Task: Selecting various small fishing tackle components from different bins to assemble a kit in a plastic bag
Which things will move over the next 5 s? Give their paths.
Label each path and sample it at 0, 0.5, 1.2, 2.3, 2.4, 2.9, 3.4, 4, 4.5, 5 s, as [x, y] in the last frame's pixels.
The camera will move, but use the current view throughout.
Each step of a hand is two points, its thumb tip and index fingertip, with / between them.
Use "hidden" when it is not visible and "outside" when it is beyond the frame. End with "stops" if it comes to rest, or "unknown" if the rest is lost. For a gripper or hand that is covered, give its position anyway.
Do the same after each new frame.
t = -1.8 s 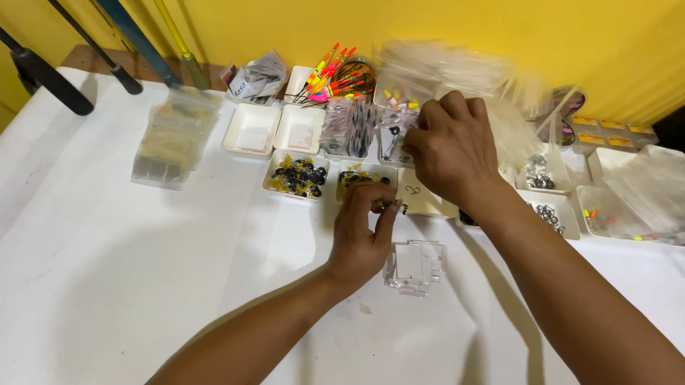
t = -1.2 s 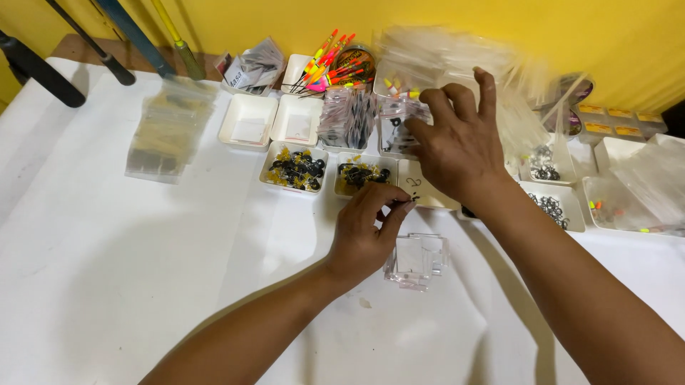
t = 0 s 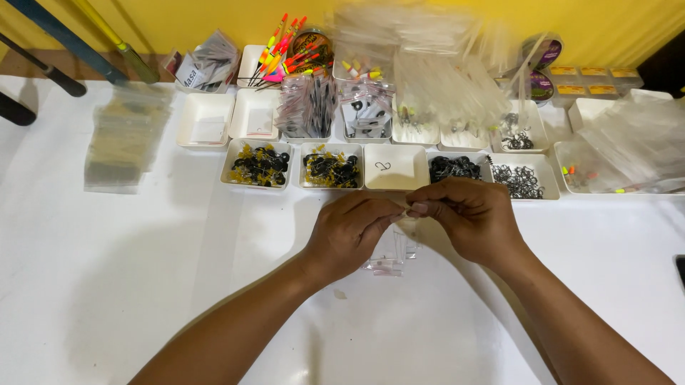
black bead swivel: [408, 210] [431, 212] [436, 222] [436, 222] [436, 222] [436, 222] [436, 222] [437, 224] [441, 209] [422, 207]
small clear zip bag: [390, 246] [390, 246] [394, 239] [407, 236] [406, 235] [392, 224] [388, 217] stops
left hand: [396, 205]/[402, 212] [405, 265]/[407, 215] [389, 268]/[402, 228] [414, 239]/[418, 213] [412, 237]/[416, 211] [407, 225]/[406, 203] [406, 222]/[393, 200] [401, 223]/[397, 198] [405, 223]/[400, 198] [401, 222]/[394, 196]
right hand: [415, 201]/[413, 202] [457, 205]/[448, 195] [449, 227]/[439, 214] [422, 223]/[425, 232] [424, 219]/[426, 228] [417, 238]/[418, 223] [449, 225]/[446, 213] [444, 229]/[442, 219] [448, 207]/[449, 194] [435, 211]/[441, 199]

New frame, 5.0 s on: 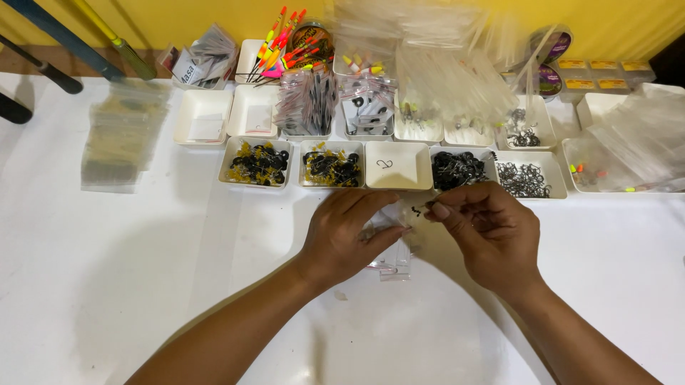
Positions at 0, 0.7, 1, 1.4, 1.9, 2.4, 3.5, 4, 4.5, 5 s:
black bead swivel: [424, 207] [422, 209] [419, 212] [419, 212] [424, 201] [422, 210] [398, 227] hidden hidden hidden
small clear zip bag: [387, 217] [388, 222] [389, 224] [389, 223] [390, 218] [390, 222] [395, 228] [405, 229] [405, 231] [393, 227]
left hand: [403, 222]/[395, 196] [407, 229]/[401, 200] [404, 229]/[401, 201] [406, 228]/[400, 203] [408, 226]/[403, 199] [405, 228]/[401, 201] [408, 228]/[405, 207] [406, 228]/[406, 212] [406, 228]/[408, 215] [409, 231]/[401, 205]
right hand: [437, 211]/[444, 199] [438, 211]/[442, 201] [436, 212]/[439, 202] [438, 215]/[440, 207] [447, 202]/[453, 194] [441, 207]/[438, 204] [410, 224]/[412, 222] [411, 227]/[413, 224] stops

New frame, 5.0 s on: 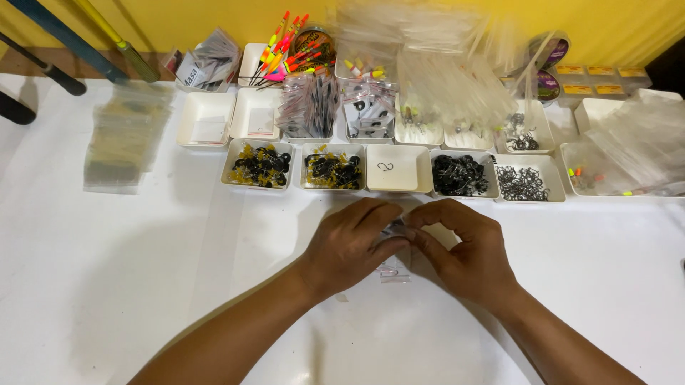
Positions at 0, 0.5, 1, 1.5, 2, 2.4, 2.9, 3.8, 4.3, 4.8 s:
small clear zip bag: [394, 230] [410, 229] [373, 125] [376, 114] [381, 122] [375, 116] stops
small clear zip bag: hidden hidden [390, 248] [390, 248] [390, 248] [383, 244] [404, 226] [395, 215] [414, 226] [419, 225]
left hand: [410, 234]/[402, 208] [404, 222]/[405, 220] [367, 127]/[370, 124] [370, 125]/[367, 123] [379, 142]/[376, 109] [402, 183]/[408, 144] [425, 255]/[437, 211] [410, 222]/[411, 197] [419, 228]/[419, 205] [427, 240]/[430, 226]
right hand: [414, 230]/[411, 223] [421, 227]/[422, 213] [451, 197]/[461, 183] [455, 193]/[463, 185] [423, 239]/[416, 213] [390, 271]/[391, 263] [441, 231]/[434, 226] [444, 206]/[446, 193] [422, 222]/[421, 222] [428, 232]/[433, 232]

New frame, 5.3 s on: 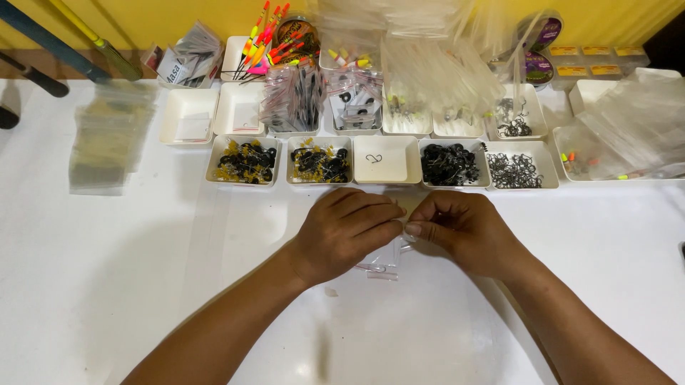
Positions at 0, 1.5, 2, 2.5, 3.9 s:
small clear zip bag: [405, 225] [409, 224] [414, 226] [399, 221] [388, 208]
left hand: [401, 223]/[402, 223] [412, 225]/[414, 201] [416, 226]/[421, 212] [407, 220]/[404, 201] [396, 212]/[396, 192]
right hand: [411, 229]/[412, 228] [414, 227]/[423, 195] [415, 232]/[421, 192] [440, 207]/[448, 170] [479, 170]/[474, 162]

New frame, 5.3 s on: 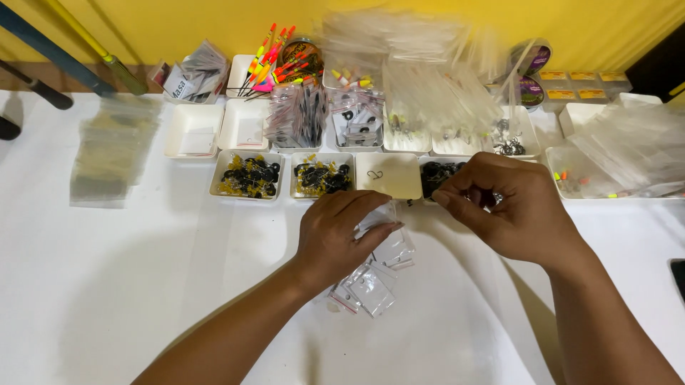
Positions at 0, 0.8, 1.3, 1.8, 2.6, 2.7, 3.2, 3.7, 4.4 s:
small clear zip bag: [378, 217] [377, 219] [382, 221] [372, 216] [389, 217] [391, 213] [400, 206] [355, 128] [362, 128]
black bead swivel: [418, 200] [388, 218] [388, 218] [385, 216] hidden hidden hidden hidden hidden
left hand: [398, 218]/[384, 198] [398, 220]/[389, 199] [396, 223]/[390, 206] [393, 219]/[382, 195] [387, 214]/[393, 209] [384, 212]/[390, 207] [384, 207]/[391, 204] [352, 130]/[354, 129] [359, 130]/[362, 110]
right hand: [440, 197]/[448, 200] [403, 216]/[396, 216] [399, 220]/[403, 214] [390, 224]/[399, 208] [413, 218]/[404, 200] [415, 217]/[405, 202] [429, 222]/[423, 200] [440, 215]/[430, 201] [435, 218]/[428, 205]

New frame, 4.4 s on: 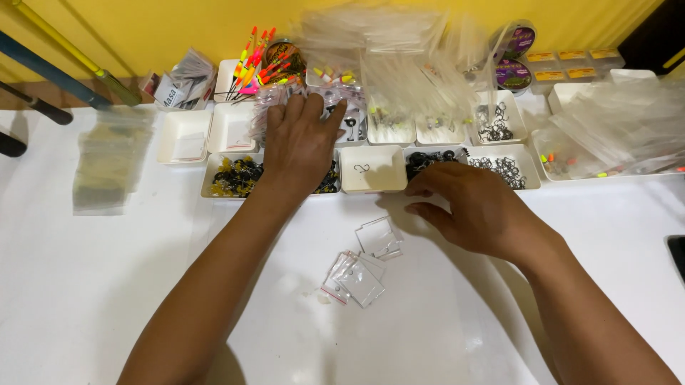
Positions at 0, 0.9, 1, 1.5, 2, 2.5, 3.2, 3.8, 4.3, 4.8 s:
small clear zip bag: [377, 235] [386, 225] [386, 223] [407, 218] [385, 218] [366, 213] [359, 214] [361, 205] [366, 210] [366, 211]
left hand: [341, 125]/[343, 105] [387, 223]/[387, 182] [390, 231]/[386, 184] [405, 235]/[407, 216] [393, 228]/[387, 204] [380, 220]/[373, 198] [377, 219]/[367, 195] [375, 211]/[364, 189] [386, 215]/[370, 193] [385, 218]/[368, 193]
right hand: [419, 208]/[411, 195] [396, 229]/[388, 210] [400, 218]/[392, 210] [415, 222]/[410, 192] [409, 216]/[406, 180] [405, 221]/[403, 206] [376, 219]/[368, 211] [414, 192]/[407, 183] [456, 177]/[446, 172] [464, 175]/[449, 164]

